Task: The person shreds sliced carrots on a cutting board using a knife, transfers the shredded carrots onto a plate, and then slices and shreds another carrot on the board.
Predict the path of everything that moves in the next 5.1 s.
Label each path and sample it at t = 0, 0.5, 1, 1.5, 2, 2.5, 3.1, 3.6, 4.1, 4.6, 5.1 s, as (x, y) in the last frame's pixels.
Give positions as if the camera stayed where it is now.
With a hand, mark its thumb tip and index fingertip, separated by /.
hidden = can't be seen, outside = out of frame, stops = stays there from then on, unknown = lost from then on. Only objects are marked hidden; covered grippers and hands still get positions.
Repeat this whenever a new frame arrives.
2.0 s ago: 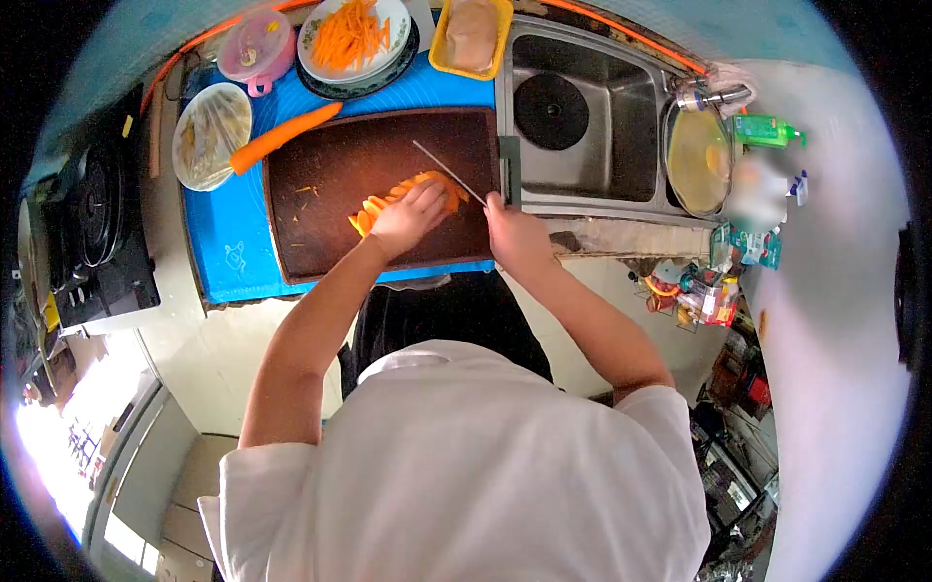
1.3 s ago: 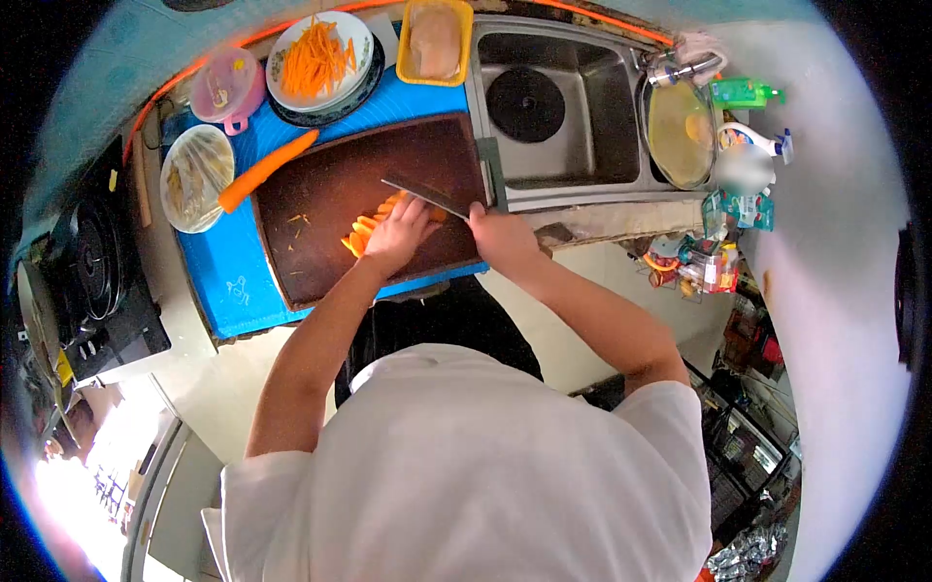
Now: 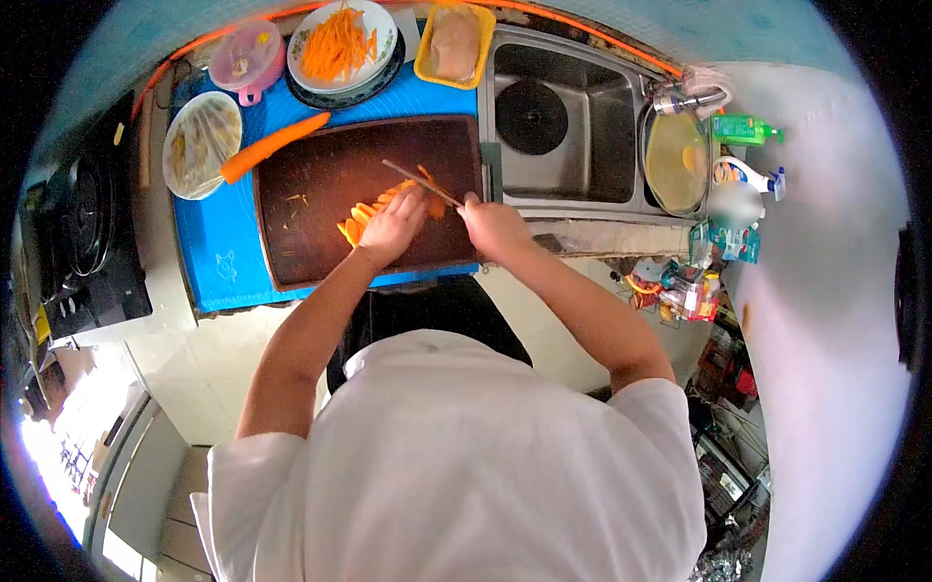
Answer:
steel cleaver: (425, 185) (419, 186) (415, 185) (414, 188) (417, 192) (433, 173) (412, 190) (412, 195) stops
left hand: (421, 219)/(425, 199) (421, 220)/(424, 198) (420, 223)/(420, 203) (417, 225)/(420, 204) (414, 226)/(418, 207) (414, 228)/(417, 208) (408, 233)/(417, 210) (407, 235)/(420, 214) (393, 231)/(408, 209) stops
right hand: (467, 216)/(475, 210) (462, 214)/(468, 207) (450, 209)/(465, 205) (454, 215)/(467, 209) (456, 217)/(467, 212) (464, 209)/(479, 205) (443, 218)/(459, 213) (447, 227)/(458, 220) (449, 234)/(458, 223) (448, 229)/(460, 222) (440, 228)/(452, 222)

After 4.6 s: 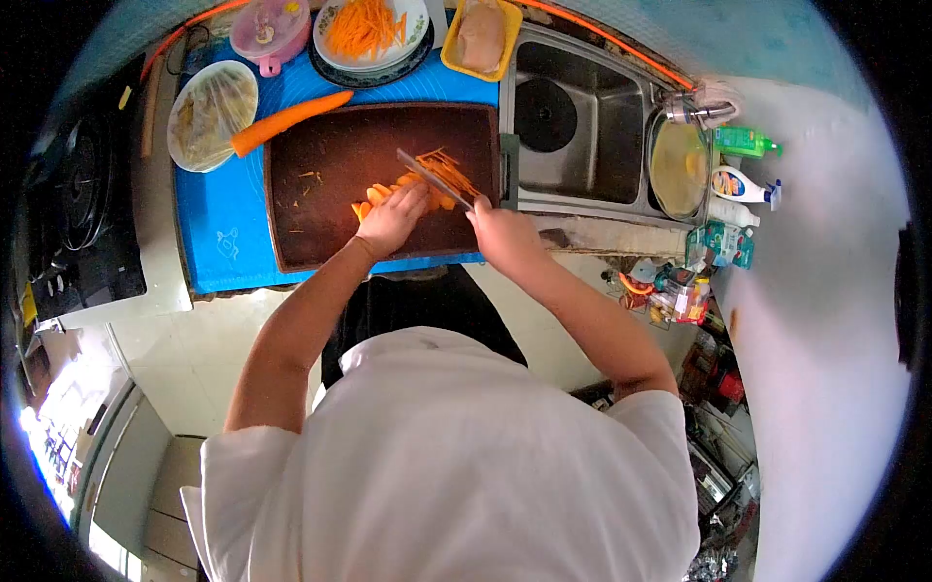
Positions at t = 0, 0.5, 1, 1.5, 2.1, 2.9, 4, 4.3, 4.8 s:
steel cleaver: (438, 180) (429, 179) (429, 178) (427, 180) (416, 182) (422, 178) (413, 183) stops
left hand: (412, 213)/(425, 193) (411, 214)/(420, 196) (406, 219)/(419, 197) (408, 217)/(422, 196) (407, 219)/(419, 196) (394, 223)/(406, 201) (398, 223)/(414, 198) (398, 223)/(410, 201) (391, 221)/(408, 200)
right hand: (472, 215)/(484, 209) (463, 215)/(474, 209) (458, 211)/(471, 201) (457, 212)/(470, 211) (447, 213)/(461, 209) (450, 211)/(464, 203) (447, 221)/(462, 215) (443, 217)/(456, 212) (440, 219)/(452, 213)

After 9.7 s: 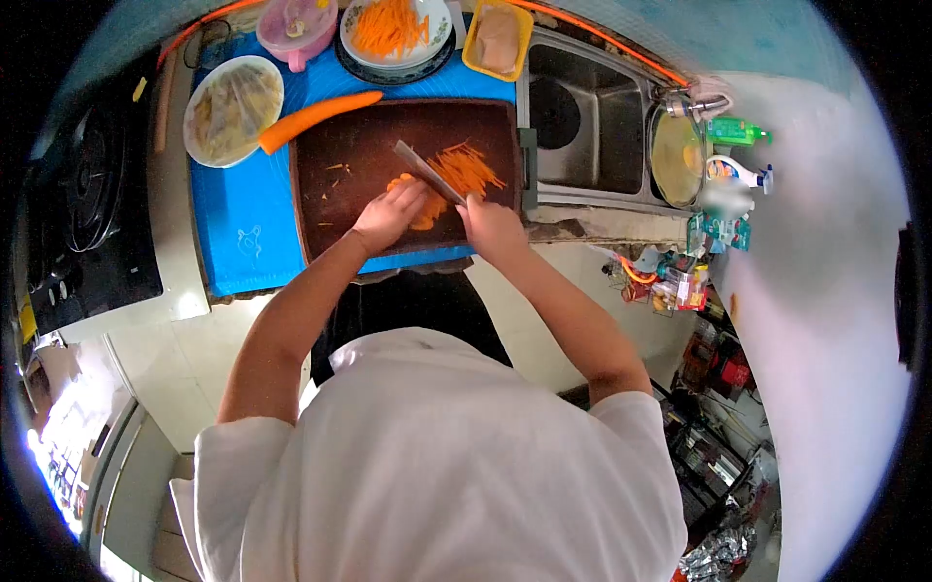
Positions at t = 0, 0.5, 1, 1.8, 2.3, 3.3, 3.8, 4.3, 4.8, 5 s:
steel cleaver: (433, 176) (435, 186) (423, 179) (431, 181) (420, 179) (410, 182) (418, 184) (419, 192) (423, 185) (414, 182)
right hand: (463, 210)/(474, 204) (463, 218)/(477, 213) (454, 212)/(468, 207) (461, 213)/(475, 214) (452, 215)/(463, 207) (444, 222)/(457, 216) (447, 223)/(461, 221) (458, 232)/(464, 213) (452, 223)/(466, 220) (443, 222)/(455, 219)

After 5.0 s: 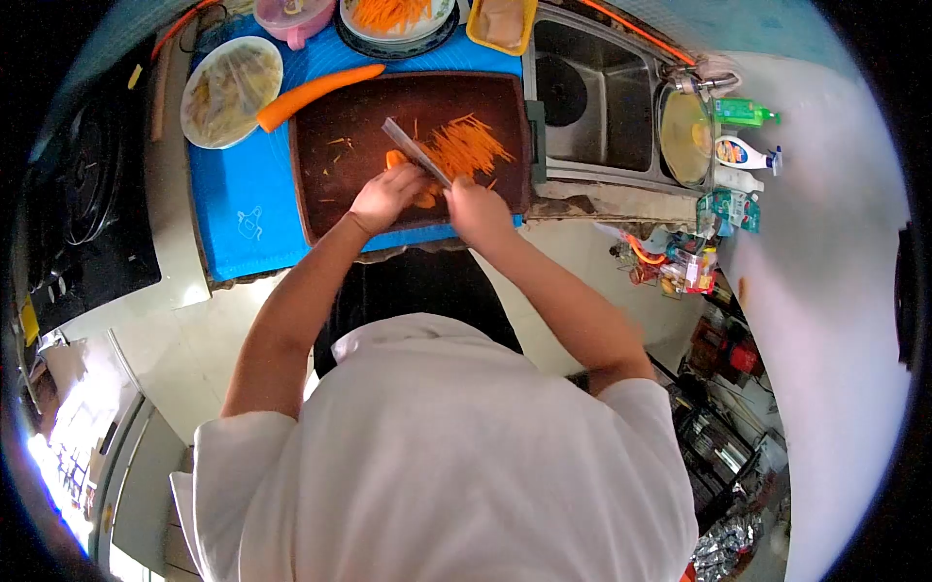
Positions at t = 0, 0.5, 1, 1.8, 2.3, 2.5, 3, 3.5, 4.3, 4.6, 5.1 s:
steel cleaver: (419, 154) (420, 155) (424, 155) (442, 148) (435, 159) (411, 167) (415, 160) (416, 167) stops
left hand: (407, 195)/(422, 178) (407, 193)/(419, 178) (408, 199)/(420, 184) (394, 172)/(402, 150) (402, 198)/(410, 183) (400, 199)/(411, 184) (398, 198)/(411, 181) (396, 197)/(406, 183) (389, 192)/(404, 176) (394, 198)/(408, 182) (393, 198)/(403, 186)
right hand: (450, 195)/(463, 191) (449, 192)/(463, 193) (456, 195)/(471, 195) (465, 191)/(482, 193) (461, 204)/(477, 203) (454, 207)/(461, 199) stops

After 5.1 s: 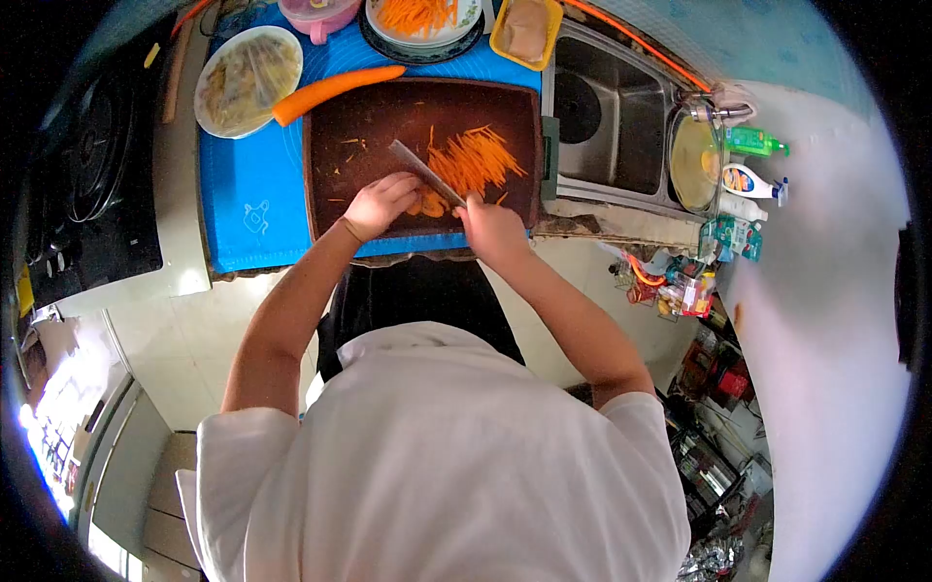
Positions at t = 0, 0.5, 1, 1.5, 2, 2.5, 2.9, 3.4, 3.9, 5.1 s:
steel cleaver: (430, 176) (430, 178) (413, 166) (427, 161) (423, 165) (418, 160) (424, 160) (421, 155) (418, 160) (434, 150)
right hand: (469, 217)/(475, 209) (461, 215)/(476, 212) (449, 200)/(462, 200) (461, 195)/(474, 192) (456, 203)/(470, 201) (449, 197)/(465, 197) (458, 198)/(472, 197) (450, 199)/(465, 197) (452, 200)/(467, 199) (458, 191)/(477, 193)

